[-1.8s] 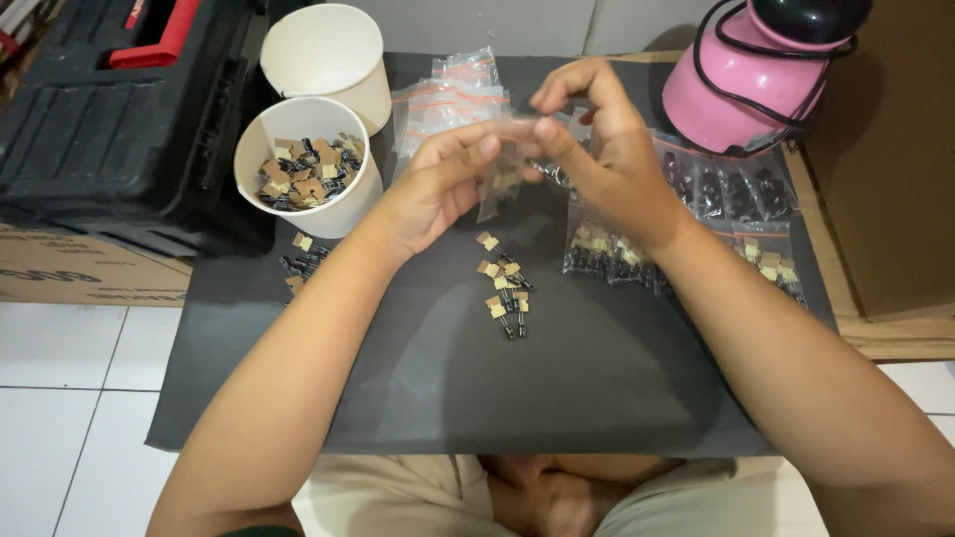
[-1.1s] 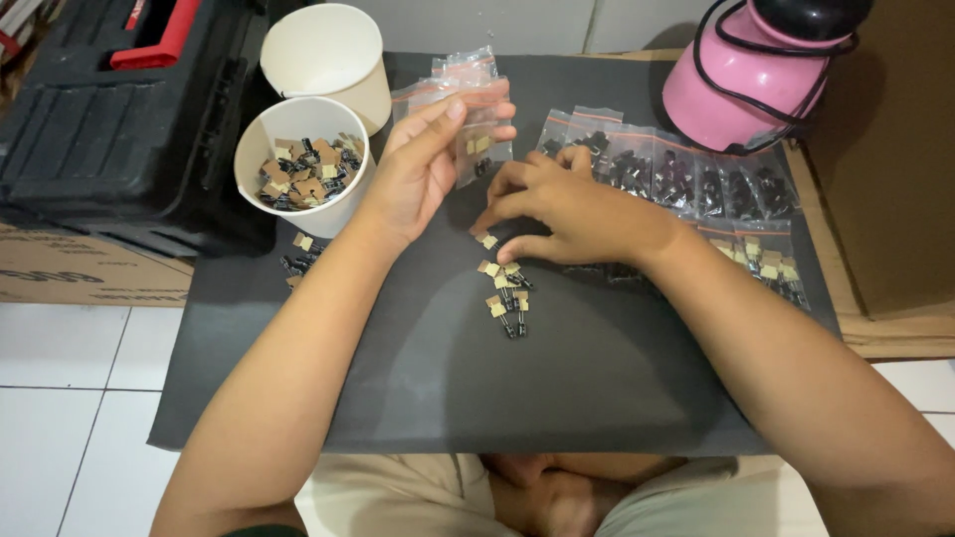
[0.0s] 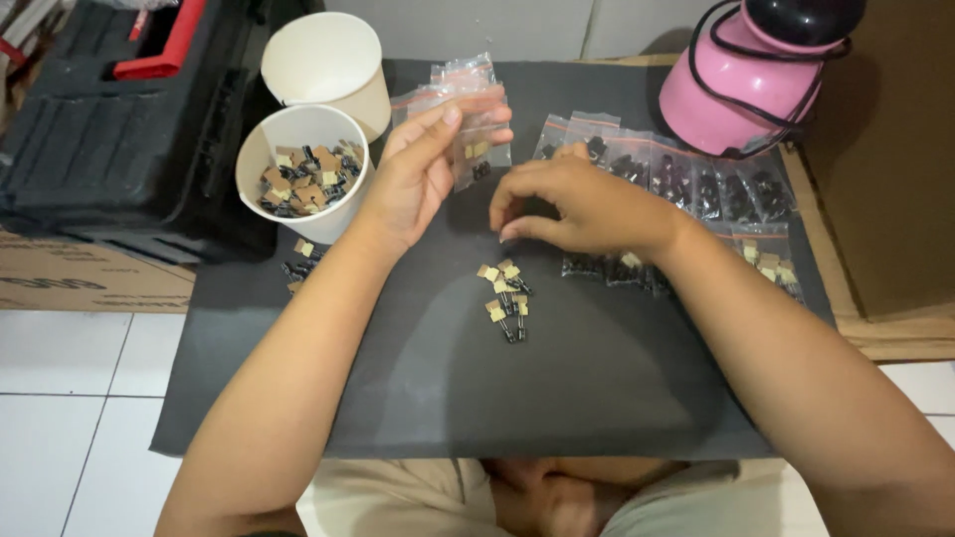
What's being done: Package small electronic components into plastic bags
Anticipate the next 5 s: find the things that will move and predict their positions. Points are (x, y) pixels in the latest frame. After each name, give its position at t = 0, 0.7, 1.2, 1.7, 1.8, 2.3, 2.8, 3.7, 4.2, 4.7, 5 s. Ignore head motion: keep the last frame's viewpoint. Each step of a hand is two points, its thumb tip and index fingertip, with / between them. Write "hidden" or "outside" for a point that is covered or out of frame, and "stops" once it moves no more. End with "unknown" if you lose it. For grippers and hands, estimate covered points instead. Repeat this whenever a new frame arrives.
small clear zip bag of components: (480, 142) (506, 166) (506, 171) (502, 180) (498, 182) (518, 160) (530, 155) (536, 145) (505, 170) (475, 164) (469, 161)
black capacitor with tan tape tab: (503, 236) (527, 126) hidden hidden hidden hidden hidden hidden hidden hidden hidden
left hand: (458, 110)/(497, 99) (498, 145)/(532, 138) (505, 154)/(535, 140) (507, 152)/(543, 141) (503, 147)/(537, 136) (506, 150)/(532, 124) (515, 180)/(542, 135) (512, 158)/(546, 137) (473, 123)/(542, 149) (430, 103)/(504, 111) (425, 100)/(503, 118)
right hand: (500, 235)/(498, 229) (540, 110)/(545, 104) (519, 145)/(521, 144) (510, 156)/(501, 152) (508, 160)/(495, 161) (528, 126)/(522, 129) (540, 103)/(533, 115) (546, 96)/(542, 110) (513, 136)/(521, 129) (506, 303)/(472, 273) (505, 302)/(491, 281)

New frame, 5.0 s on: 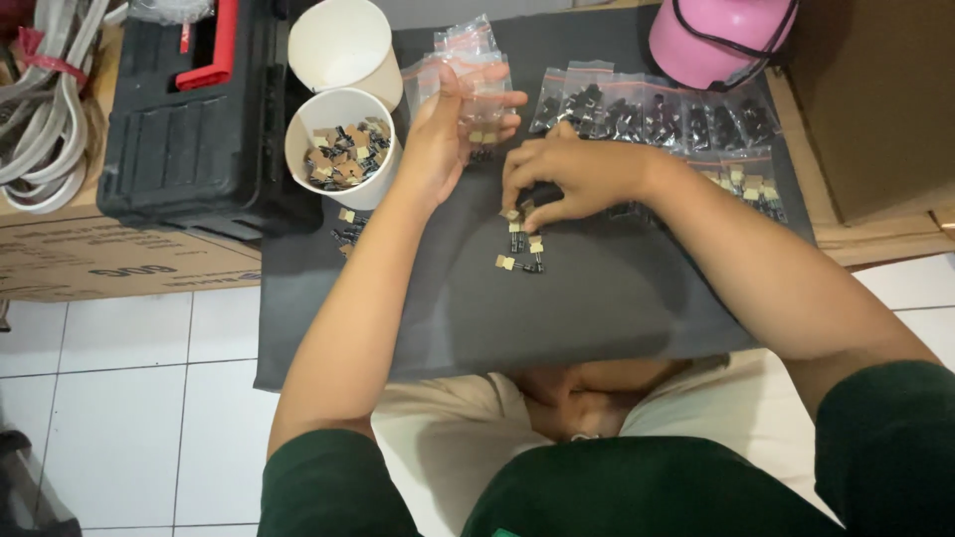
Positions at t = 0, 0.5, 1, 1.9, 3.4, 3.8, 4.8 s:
small clear zip bag of components: (483, 118) (489, 118) (512, 122) (516, 136) (513, 135) (512, 134) (509, 129)
black capacitor with tan tape tab: (512, 215) (517, 144) (525, 88) hidden hidden hidden hidden
left hand: (444, 72)/(508, 74) (451, 78)/(513, 91) (479, 87)/(537, 104) (496, 91)/(535, 82) (511, 115)/(522, 66) (504, 113)/(519, 62) (503, 106)/(508, 51)
right hand: (525, 235)/(511, 220) (516, 149)/(511, 137) (536, 70)/(542, 70) (517, 113)/(523, 108) (519, 100)/(523, 91) (523, 90)/(510, 99) (521, 90)/(508, 106)

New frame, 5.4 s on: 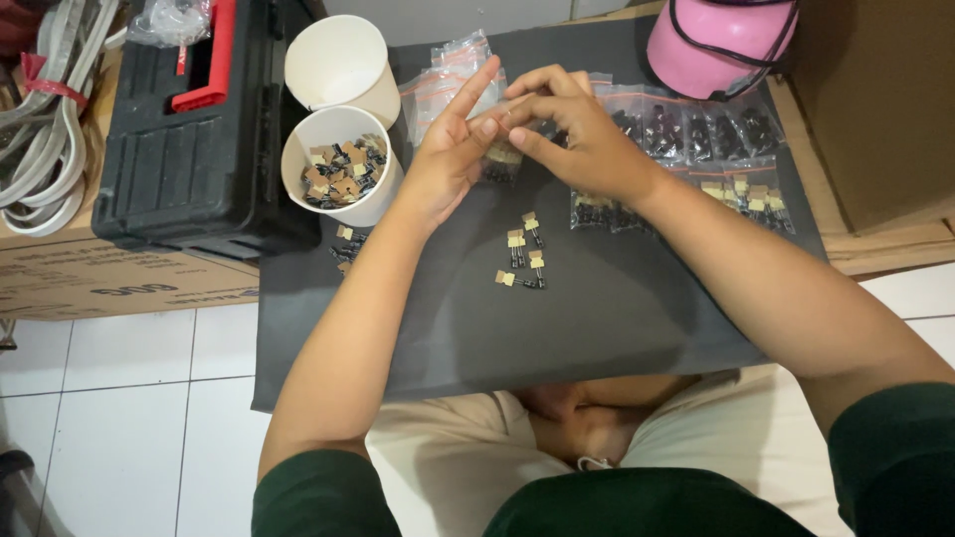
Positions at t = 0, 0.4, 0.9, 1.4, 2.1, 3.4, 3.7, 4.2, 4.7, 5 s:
small clear zip bag of components: (503, 148) (523, 122) (525, 135) (517, 156) (482, 123) (516, 135) (515, 139) (510, 154) (501, 145) (504, 139)
black capacitor with tan tape tab: (533, 228) (533, 228) (533, 228) (533, 228) (534, 230) (524, 109) hidden hidden hidden hidden
left hand: (496, 124)/(497, 61) (510, 141)/(506, 70) (509, 143)/(521, 101) (496, 126)/(531, 117) (458, 93)/(498, 93) (506, 124)/(536, 114) (510, 131)/(540, 117) (504, 124)/(535, 113) (491, 112)/(521, 91) (494, 115)/(518, 90)
right hand: (510, 133)/(499, 134) (530, 96)/(518, 105) (530, 96)/(523, 107) (522, 114)/(521, 120) (531, 230)/(511, 220) (529, 98)/(529, 83) (518, 117)/(531, 105) (507, 128)/(524, 121) (511, 124)/(507, 105) (517, 123)/(505, 102)

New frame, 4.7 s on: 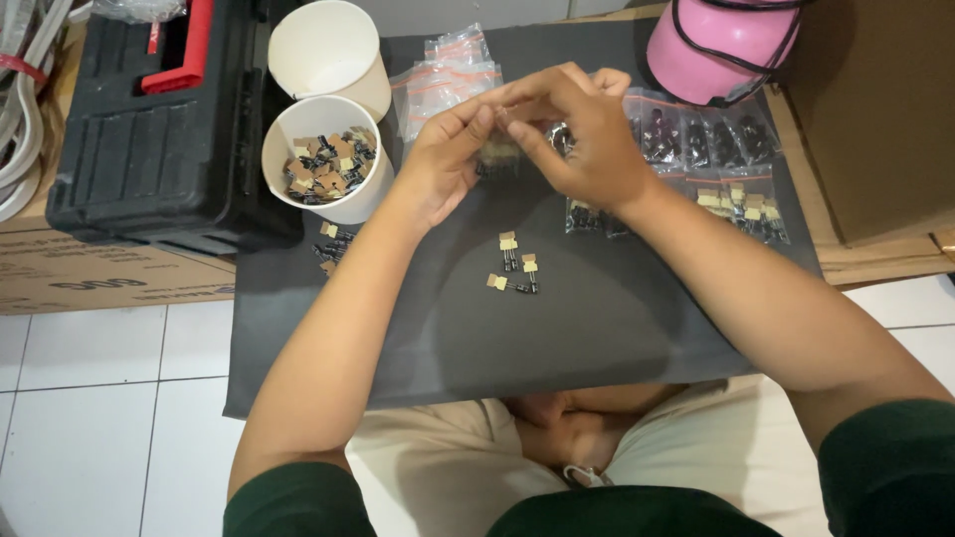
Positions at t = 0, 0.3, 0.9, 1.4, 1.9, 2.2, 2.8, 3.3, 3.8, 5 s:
small clear zip bag of components: (500, 146) (503, 140) (504, 150) (483, 129) (487, 132) (493, 135) (517, 135) stops
black capacitor with tan tape tab: (506, 249) (506, 249) (506, 249) (506, 250) (506, 212) (536, 74) hidden hidden hidden hidden
left hand: (490, 111)/(522, 90) (493, 114)/(518, 89) (495, 119)/(527, 126) (465, 90)/(503, 67) (468, 92)/(508, 74) (480, 100)/(518, 78) (510, 133)/(527, 88) (514, 134)/(532, 81) (492, 111)/(511, 65) (511, 140)/(523, 100)
right hand: (512, 124)/(508, 104) (519, 124)/(506, 100) (515, 130)/(509, 91) (509, 234)/(492, 236) (510, 194)/(508, 191) (558, 63)/(550, 59) (538, 93)/(531, 88) (523, 128)/(520, 110) (520, 128)/(506, 96) (524, 122)/(516, 85)

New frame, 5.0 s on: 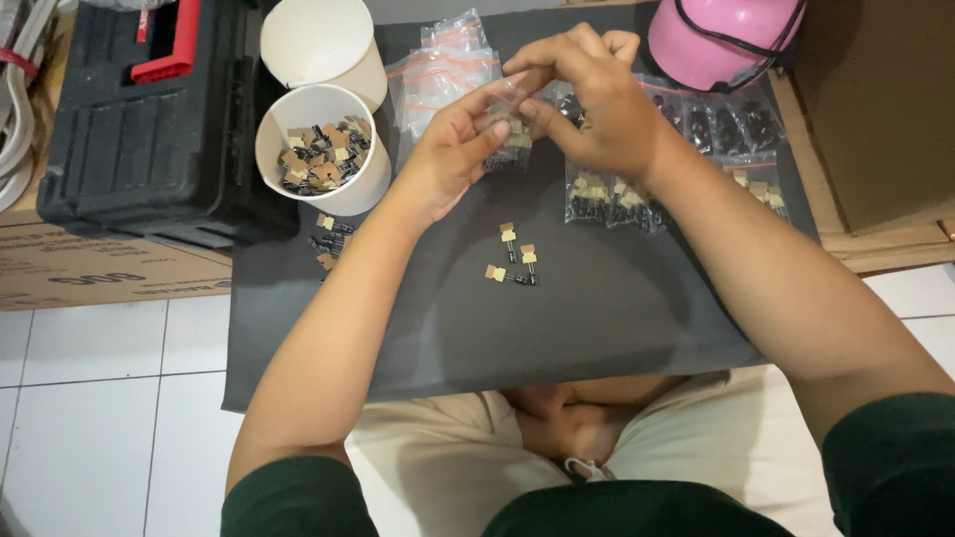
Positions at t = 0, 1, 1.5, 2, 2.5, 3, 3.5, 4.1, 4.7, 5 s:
small clear zip bag of components: (510, 128) (511, 122) (509, 124) (509, 136) (477, 108) (470, 104) (503, 131) (507, 137) stops
black capacitor with tan tape tab: (507, 242) (507, 242) (507, 242) (507, 242) (507, 242) (500, 195) (528, 83) hidden hidden hidden
left hand: (509, 127)/(521, 86) (511, 116)/(536, 82) (510, 122)/(536, 97) (484, 92)/(535, 100) (449, 66)/(497, 53) (443, 65)/(497, 54) (488, 97)/(530, 91) (495, 103)/(539, 97) stops
right hand: (522, 109)/(513, 70) (530, 81)/(530, 81) (522, 92)/(529, 90) (520, 95)/(522, 100) (504, 215)/(501, 216) (502, 177)/(501, 184) (533, 65)/(532, 64) (516, 107)/(514, 102) (513, 112)/(509, 104) (512, 113)/(516, 105)

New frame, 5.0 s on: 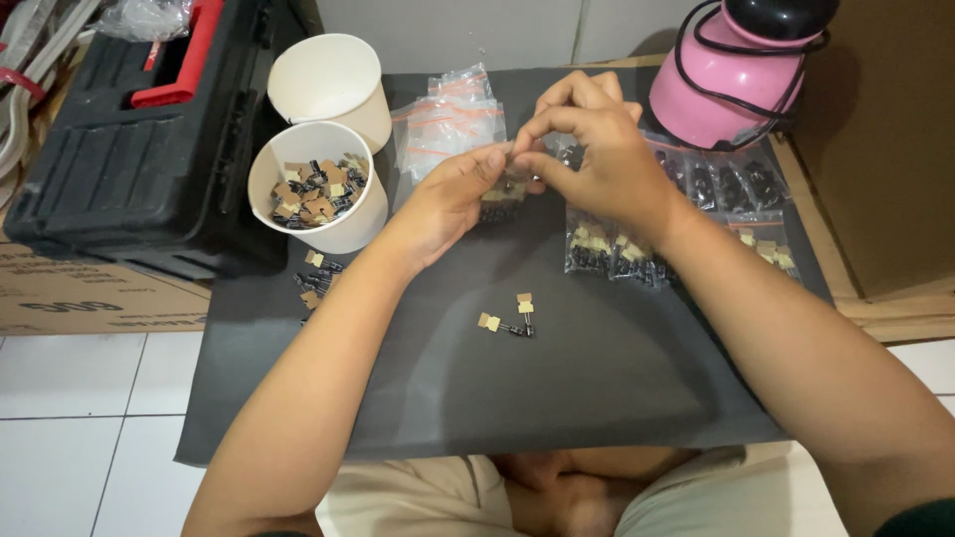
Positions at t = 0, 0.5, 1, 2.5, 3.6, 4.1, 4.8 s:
small clear zip bag of components: (506, 186) (500, 180) (484, 165) (502, 182) (495, 172) (504, 177) (515, 178)
black capacitor with tan tape tab: (500, 325) (500, 325) (500, 325) (500, 325) (497, 319) (528, 125) hidden
left hand: (498, 153)/(542, 151) (488, 144)/(531, 141) (466, 122)/(511, 123) (491, 145)/(535, 145) (475, 126)/(522, 123) (487, 143)/(528, 133) (501, 151)/(548, 148)
right hand: (511, 162)/(516, 155) (516, 144)/(518, 153) (526, 306)/(509, 299) (512, 154)/(501, 151) (495, 338)/(489, 317) (539, 108)/(541, 107) (516, 146)/(524, 156)

